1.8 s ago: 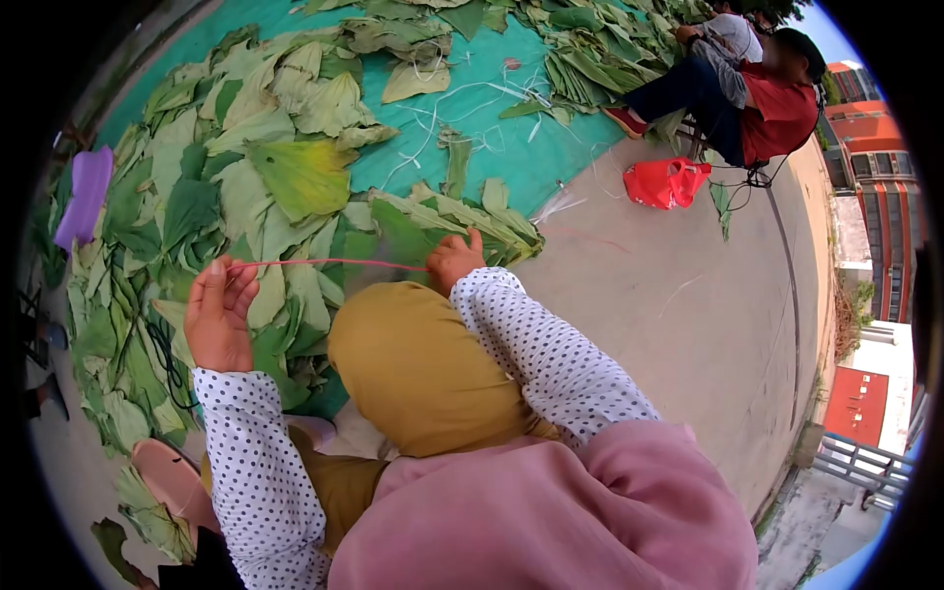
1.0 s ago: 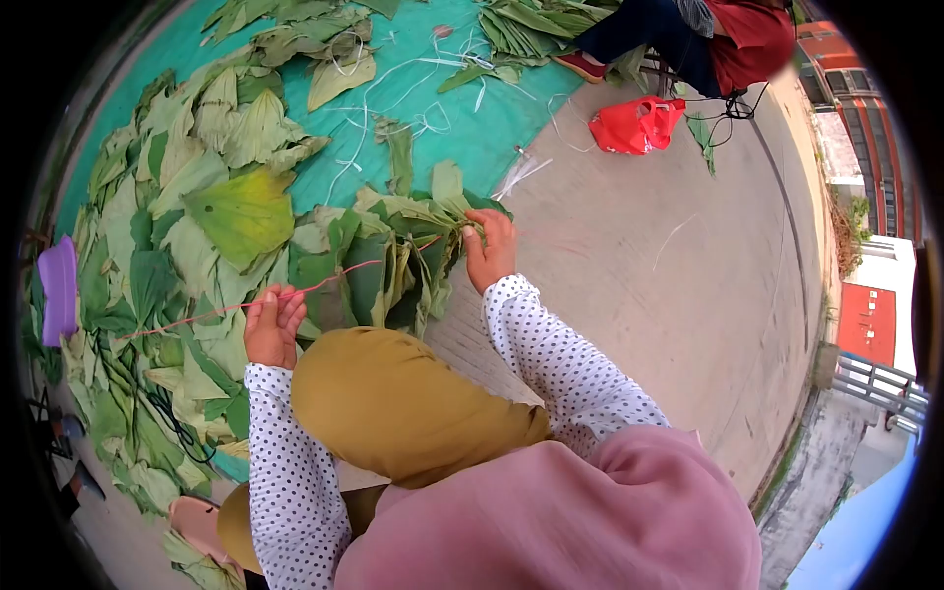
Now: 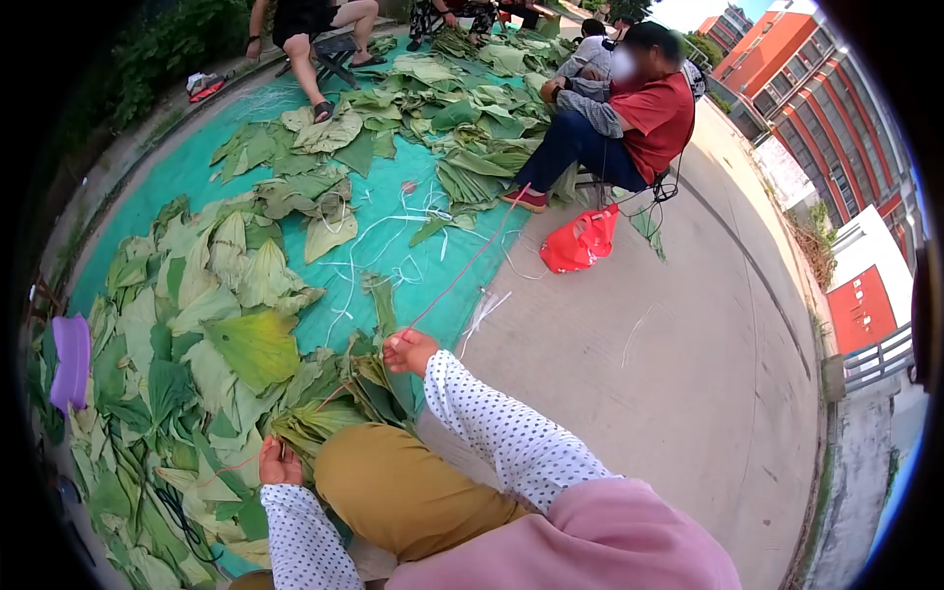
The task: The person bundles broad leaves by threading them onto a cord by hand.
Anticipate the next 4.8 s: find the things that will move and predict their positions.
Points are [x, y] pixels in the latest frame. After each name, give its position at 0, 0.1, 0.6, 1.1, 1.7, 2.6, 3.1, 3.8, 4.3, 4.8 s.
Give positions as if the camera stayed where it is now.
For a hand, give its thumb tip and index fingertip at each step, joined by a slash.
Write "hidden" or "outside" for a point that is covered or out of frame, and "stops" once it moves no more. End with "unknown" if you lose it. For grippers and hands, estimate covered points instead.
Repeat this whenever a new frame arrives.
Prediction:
red cord: [386, 351] [372, 347] [250, 449] [204, 458] [246, 426] [329, 462] [347, 464] [338, 471] [255, 562] [268, 543]
bundle of threaded leaves: [336, 406] [322, 412] [230, 449] [316, 451] [307, 447] [372, 430] [392, 428] [387, 425] [396, 407] [378, 460]
left hand: [273, 439]/[269, 433] [255, 440]/[251, 435] [143, 534]/[136, 520] [186, 488]/[182, 478] [216, 450]/[214, 438] [292, 495]/[291, 485] [291, 506]/[291, 497] [297, 503]/[297, 502] [343, 479]/[328, 467] [235, 586]/[225, 571]
right hand: [390, 337]/[385, 343] [374, 327]/[369, 333] [312, 367]/[299, 370] [378, 348]/[369, 355] [397, 367]/[385, 376] [426, 369]/[418, 372] [439, 347]/[432, 350] [481, 305]/[487, 286] [297, 559]/[275, 547] [289, 496]/[287, 485]

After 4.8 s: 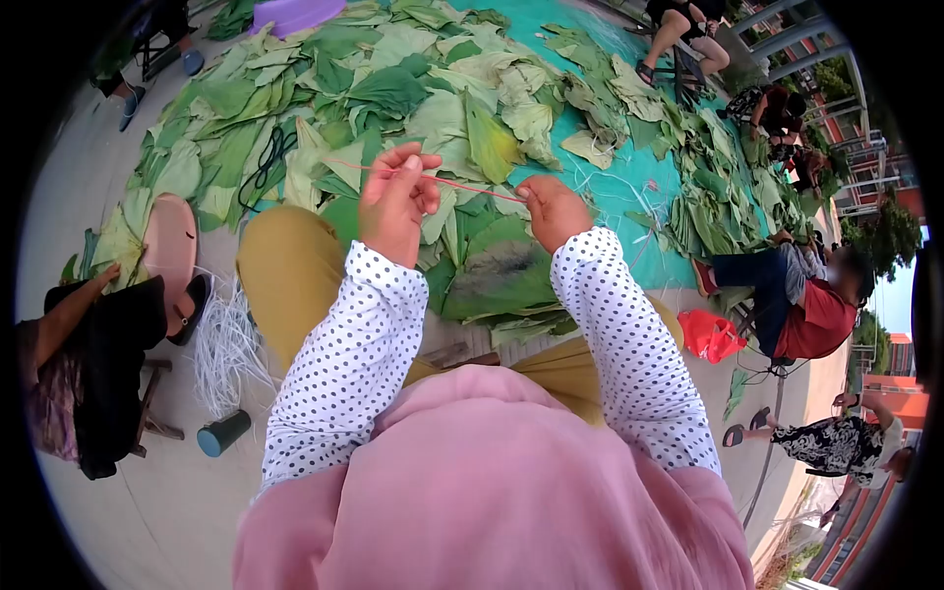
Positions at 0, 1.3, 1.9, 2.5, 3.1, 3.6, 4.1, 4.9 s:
red cord: [472, 187] [617, 175] [503, 165] [494, 182] [509, 199] [453, 164] [502, 194] [491, 178]
broad green leaf: hidden [442, 236] [421, 164] [414, 181] [491, 194] [490, 261] [519, 278] [495, 274]
left hand: [411, 161]/[415, 149] [457, 244]/[446, 237] [395, 164]/[392, 147] [388, 141]/[389, 142] [511, 184]/[498, 171] [496, 178]/[493, 183] [477, 172]/[479, 179] [487, 183]/[483, 175]
right hand: [524, 192]/[525, 189] [617, 146]/[609, 139] [545, 188]/[536, 182] [542, 203]/[532, 198] [523, 210]/[523, 211] [531, 208]/[526, 197] [545, 223]/[532, 211] [517, 194]/[505, 196]

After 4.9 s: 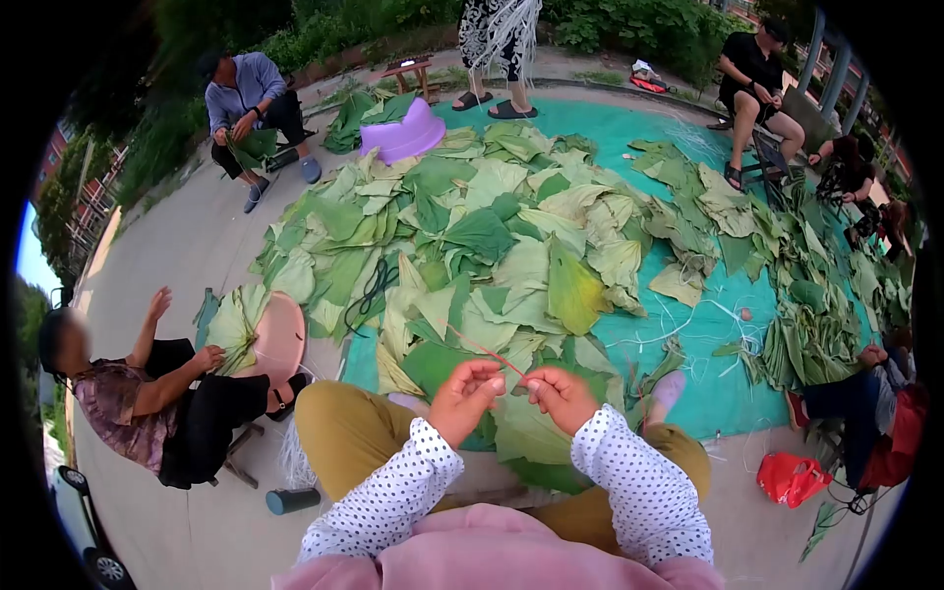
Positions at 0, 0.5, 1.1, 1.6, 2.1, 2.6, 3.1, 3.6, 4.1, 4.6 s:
red cord: [510, 367] [560, 298] [575, 273] [540, 295] [556, 293] [548, 296] [540, 301] [512, 335] stops
broad green leaf: hidden [444, 367] [442, 357] [474, 329] [511, 326] [524, 370] [521, 393] [511, 349] [494, 346] [488, 357]
left hand: [494, 379]/[497, 368] [481, 381]/[477, 376] [499, 356]/[495, 338] [445, 305]/[443, 299] [464, 319]/[484, 310] [454, 345]/[439, 317] [495, 319]/[496, 313] [456, 302]/[459, 294] [455, 303]/[453, 296] [454, 306]/[447, 291]
right hand: [533, 383]/[524, 383] [585, 341]/[574, 343] [598, 315]/[586, 316] [576, 336]/[565, 337] [585, 334]/[574, 330] [581, 337]/[574, 336] [574, 346]/[569, 345] [548, 363]/[546, 365] stops

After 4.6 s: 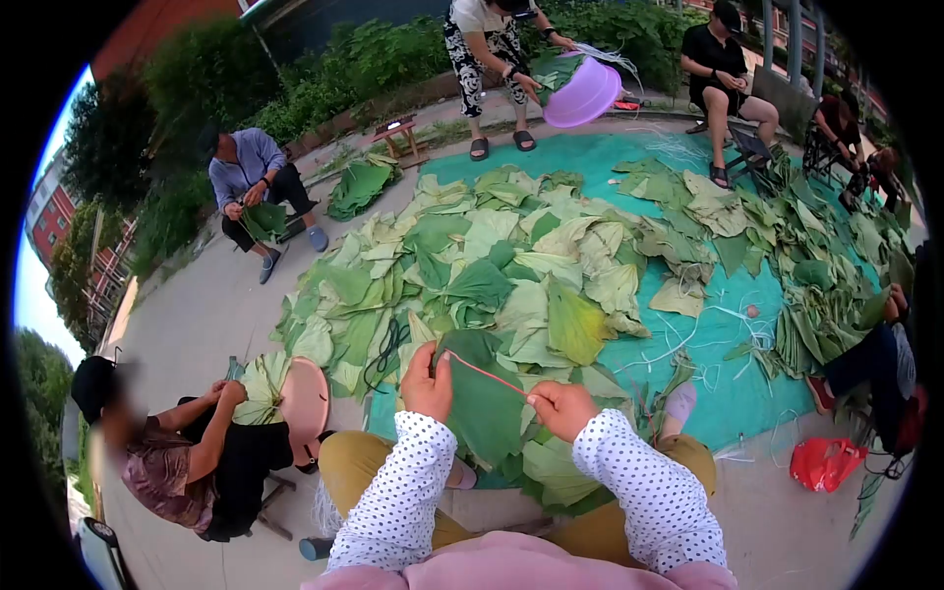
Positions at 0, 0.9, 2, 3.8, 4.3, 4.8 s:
red cord: [496, 378] [511, 384] [498, 384] hidden hidden [507, 355]
broad green leaf: [481, 398] [506, 425] [567, 452] hidden hidden [536, 399]
left hand: [445, 357]/[438, 344] [483, 375]/[479, 363] [524, 413]/[524, 391] unknown

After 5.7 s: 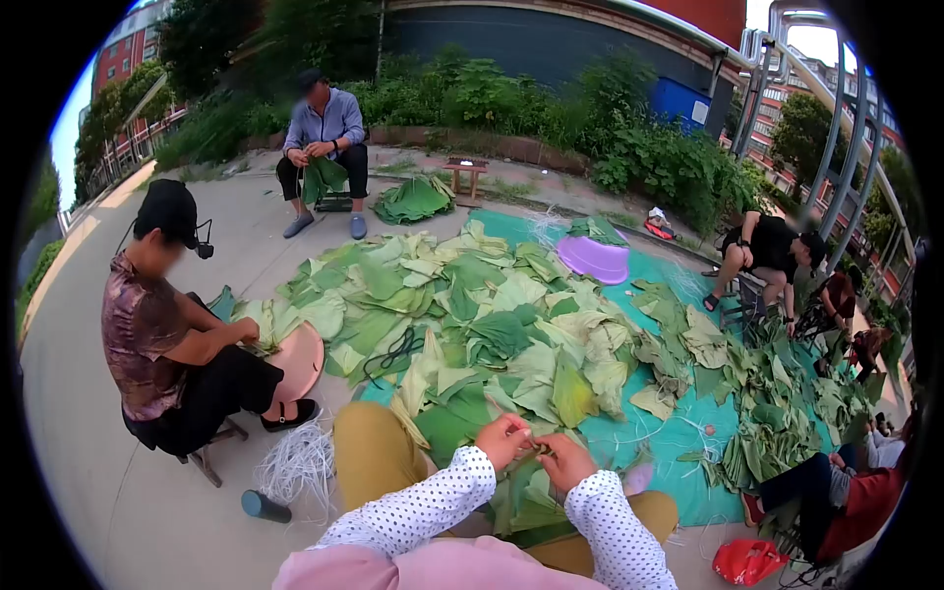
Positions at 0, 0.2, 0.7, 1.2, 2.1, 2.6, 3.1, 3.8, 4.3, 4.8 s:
red cord: [531, 440] [531, 447] [530, 465] [535, 466] [526, 456] [540, 436] [555, 412] [639, 391] [615, 379] [579, 373]
broad green leaf: [531, 475] [533, 472] [519, 497] [527, 494] [534, 493] stops
broad green leaf: hidden hidden hidden hidden hidden hidden hidden [508, 413] [476, 407] [496, 365]
left hand: [527, 432]/[524, 430] [520, 430]/[518, 428] [511, 440]/[510, 438] [515, 431]/[513, 430] [488, 425]/[486, 423] unknown
right hand: [543, 460]/[542, 438] [551, 472]/[548, 461] [545, 507]/[547, 489] [538, 497]/[540, 492] [551, 482]/[552, 479] unknown

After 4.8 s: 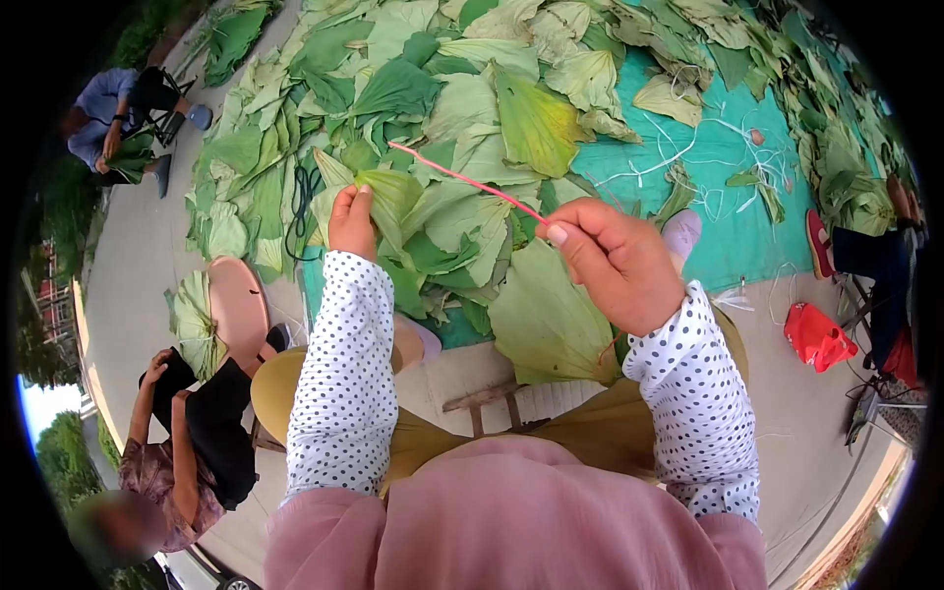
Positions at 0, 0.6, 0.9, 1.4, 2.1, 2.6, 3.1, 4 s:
red cord: [494, 192] [612, 233] [499, 243] hidden hidden [494, 350] [540, 339] [457, 270]
broad green leaf: [381, 204] [557, 204] [476, 285] [524, 326] [526, 286] [512, 370] [570, 351] [561, 333]
left hand: [373, 193]/[377, 191] [383, 217]/[382, 198] [404, 208]/[363, 199] [552, 271]/[520, 244] [523, 268]/[511, 246] [479, 337]/[475, 315] [448, 335]/[448, 330] [438, 300]/[450, 294]
right hand: [558, 239]/[548, 242] [578, 289]/[570, 281] [549, 276]/[546, 270] [552, 278]/[551, 268] [558, 295]/[561, 274] [523, 389]/[524, 374] [602, 364]/[599, 348] [520, 307]/[515, 308]

